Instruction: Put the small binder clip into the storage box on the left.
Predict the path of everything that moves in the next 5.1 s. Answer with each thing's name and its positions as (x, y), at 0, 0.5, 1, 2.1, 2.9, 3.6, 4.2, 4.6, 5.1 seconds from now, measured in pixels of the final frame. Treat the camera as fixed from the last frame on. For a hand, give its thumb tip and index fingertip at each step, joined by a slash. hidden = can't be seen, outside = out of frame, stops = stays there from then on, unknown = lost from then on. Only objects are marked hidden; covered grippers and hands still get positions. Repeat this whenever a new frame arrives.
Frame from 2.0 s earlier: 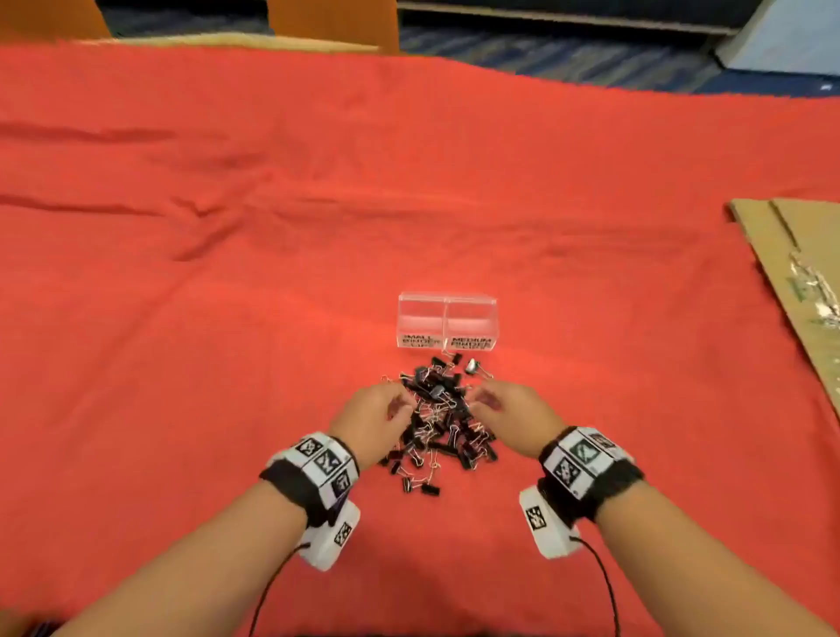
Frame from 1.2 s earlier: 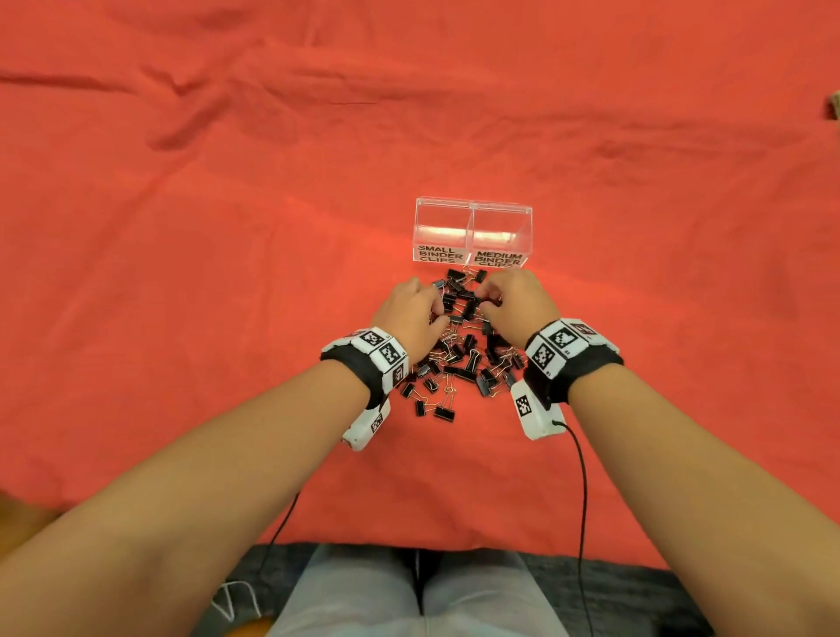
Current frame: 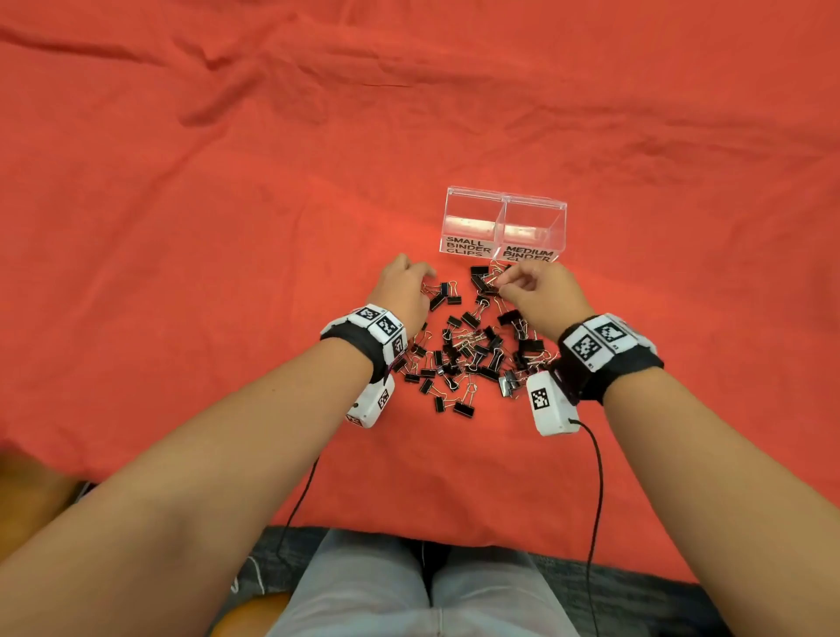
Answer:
small black binder clip: (500, 276) (479, 239) (484, 225) stops
small black binder clip: hidden hidden hidden hidden hidden hidden (553, 319) (539, 316) (471, 228)
left hand: (420, 295)/(432, 276) (421, 294)/(422, 289) (452, 283)/(447, 275) (480, 292)/(492, 273) (507, 300)/(492, 283) (516, 309)/(527, 292) (496, 313)/(499, 296) (513, 332)/(509, 313) (434, 334)/(435, 312)
right hand: (505, 285)/(499, 288) (484, 244)/(468, 237) (469, 300)/(468, 296) (534, 292)/(515, 271) (524, 292)/(528, 289) (568, 302)/(561, 310) (546, 320)/(542, 313) (532, 319)/(537, 316) (477, 225)/(481, 207)

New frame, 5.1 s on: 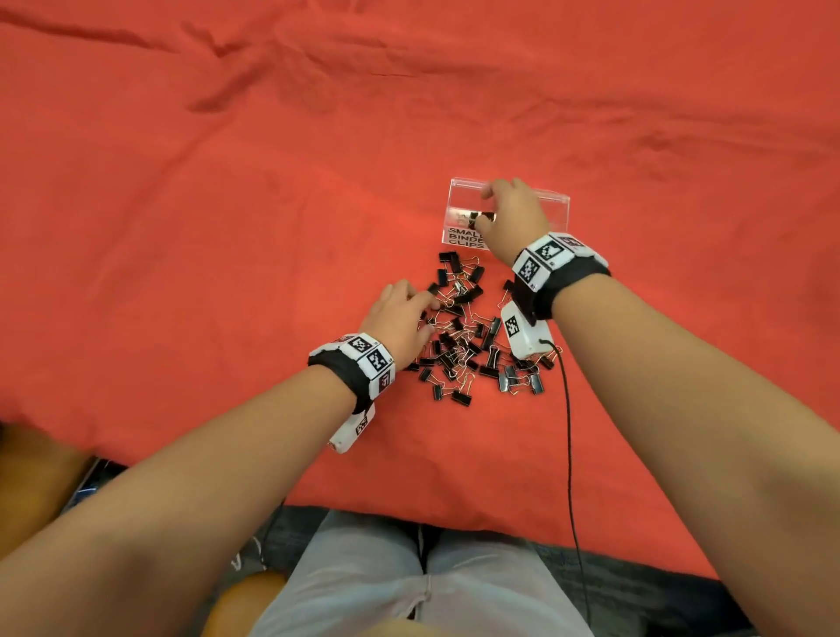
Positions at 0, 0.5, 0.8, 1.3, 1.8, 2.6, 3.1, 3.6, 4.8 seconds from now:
small black binder clip: hidden hidden hidden hidden hidden hidden hidden (415, 322) (448, 207)
left hand: (434, 323)/(437, 301) (436, 297)/(434, 298) (414, 275)/(415, 286) (460, 193)/(465, 197) (405, 293)/(417, 289) (416, 306)/(424, 300) (382, 289)/(404, 294) (416, 328)/(424, 315) (445, 211)/(448, 206)
right hand: (479, 216)/(484, 198) (497, 300)/(487, 295) (450, 325)/(453, 317) (527, 240)/(520, 234) (462, 273)/(451, 270) (497, 289)/(483, 289) (443, 311)/(428, 298) (446, 320)/(431, 311) (502, 226)/(493, 210)

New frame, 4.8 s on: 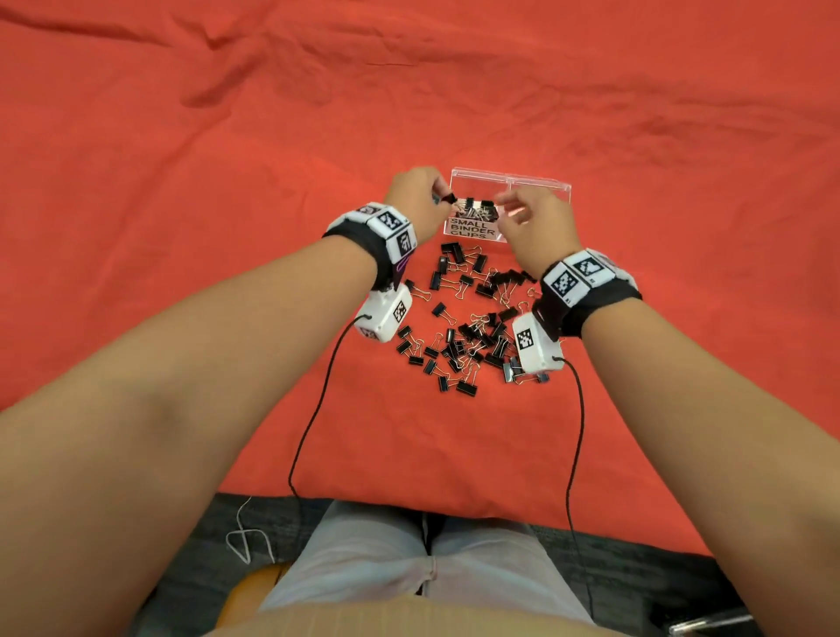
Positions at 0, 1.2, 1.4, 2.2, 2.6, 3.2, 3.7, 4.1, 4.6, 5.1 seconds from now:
small black binder clip: hidden (470, 291) (469, 299) (488, 216) hidden hidden hidden hidden hidden hidden
small black binder clip: hidden hidden hidden hidden hidden hidden hidden (454, 345) (500, 257) (483, 201)
left hand: (446, 202)/(449, 197) (432, 319)/(433, 311) (412, 297)/(419, 290) (408, 302)/(409, 314) (403, 335)/(412, 319) (408, 320)/(409, 312) (416, 298)/(409, 290) (458, 194)/(451, 202) (477, 192)/(475, 177) (410, 321)/(422, 321)
right hand: (504, 215)/(494, 200) (472, 295)/(470, 284) (482, 295)/(475, 296) (483, 225)/(489, 216) (470, 257)/(461, 255) (454, 336)/(459, 330) (471, 308)/(472, 316) (459, 346)/(463, 335) (506, 254)/(499, 265) (481, 202)/(474, 199)

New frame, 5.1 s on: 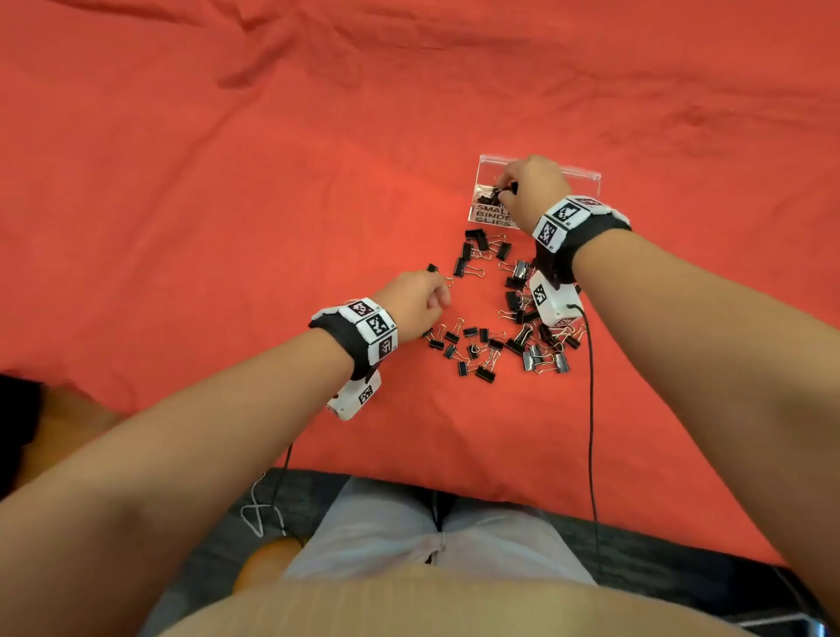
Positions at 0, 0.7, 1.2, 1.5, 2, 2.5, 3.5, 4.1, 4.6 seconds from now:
left hand: (433, 305)/(445, 305) (444, 342)/(442, 333) (443, 299)/(437, 301) (443, 298)/(455, 315) (463, 334)/(448, 323) (465, 334)/(455, 324) (505, 179)/(509, 168) (432, 328)/(438, 311) (444, 325)/(456, 321)
right hand: (509, 188)/(502, 186) (466, 334)/(472, 324) (496, 295)/(494, 294) (502, 311)/(493, 317) (486, 340)/(489, 329) (514, 208)/(528, 203) (510, 310)/(503, 305) (476, 359)/(479, 344) (500, 268)/(509, 264)

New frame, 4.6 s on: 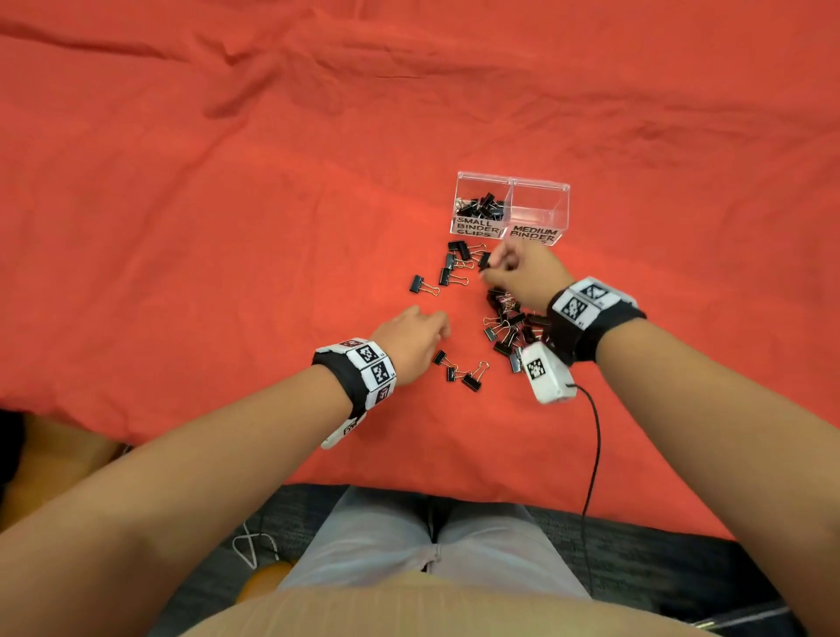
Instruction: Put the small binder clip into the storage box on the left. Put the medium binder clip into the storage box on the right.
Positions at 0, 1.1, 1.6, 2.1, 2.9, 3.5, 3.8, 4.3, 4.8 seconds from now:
small black binder clip: (450, 374) (453, 367) (520, 226) (490, 197) hidden hidden hidden hidden hidden
small black binder clip: (440, 357) (441, 316) (488, 188) hidden hidden hidden hidden hidden hidden
left hand: (433, 332)/(443, 328) (442, 321)/(438, 313) (474, 187)/(483, 184) (465, 244)/(476, 243) (465, 316)/(469, 310) (450, 294)/(468, 293) (453, 284)/(466, 289) (480, 317)/(467, 309) (470, 203)/(470, 209)
right hand: (482, 275)/(491, 271) (447, 374)/(453, 363) (523, 228)/(517, 223) (504, 202)/(487, 191) (527, 315)/(526, 311) (500, 318)/(509, 315) (506, 298)/(502, 287) (504, 204)/(496, 198) (515, 281)/(507, 287)

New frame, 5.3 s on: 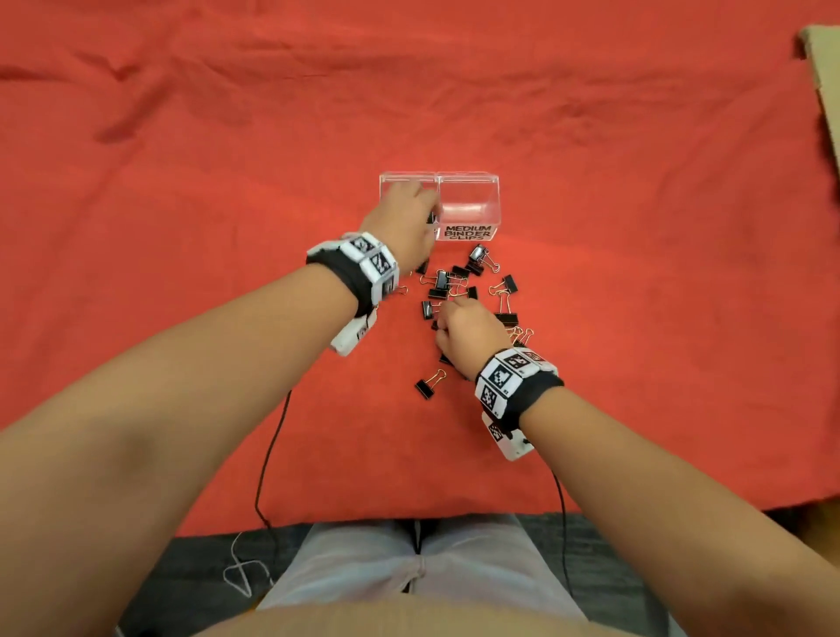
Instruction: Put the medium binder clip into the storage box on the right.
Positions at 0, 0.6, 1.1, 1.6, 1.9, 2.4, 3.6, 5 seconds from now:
small black binder clip: hidden hidden hidden (549, 322) (511, 359) (566, 336) (514, 313) hidden
left hand: (428, 227)/(436, 212) (412, 314)/(410, 314) (458, 310)/(461, 295) (443, 295)/(447, 289) (421, 295)/(436, 311) (445, 341)/(432, 338) (408, 221)/(412, 228) (403, 274)/(401, 268)
right hand: (445, 329)/(446, 325) (507, 313)/(494, 316) (479, 339)/(485, 334) (546, 310)/(531, 312) (502, 365)/(502, 374) (547, 340)/(549, 346) (522, 317)/(520, 316) (444, 290)/(441, 273)

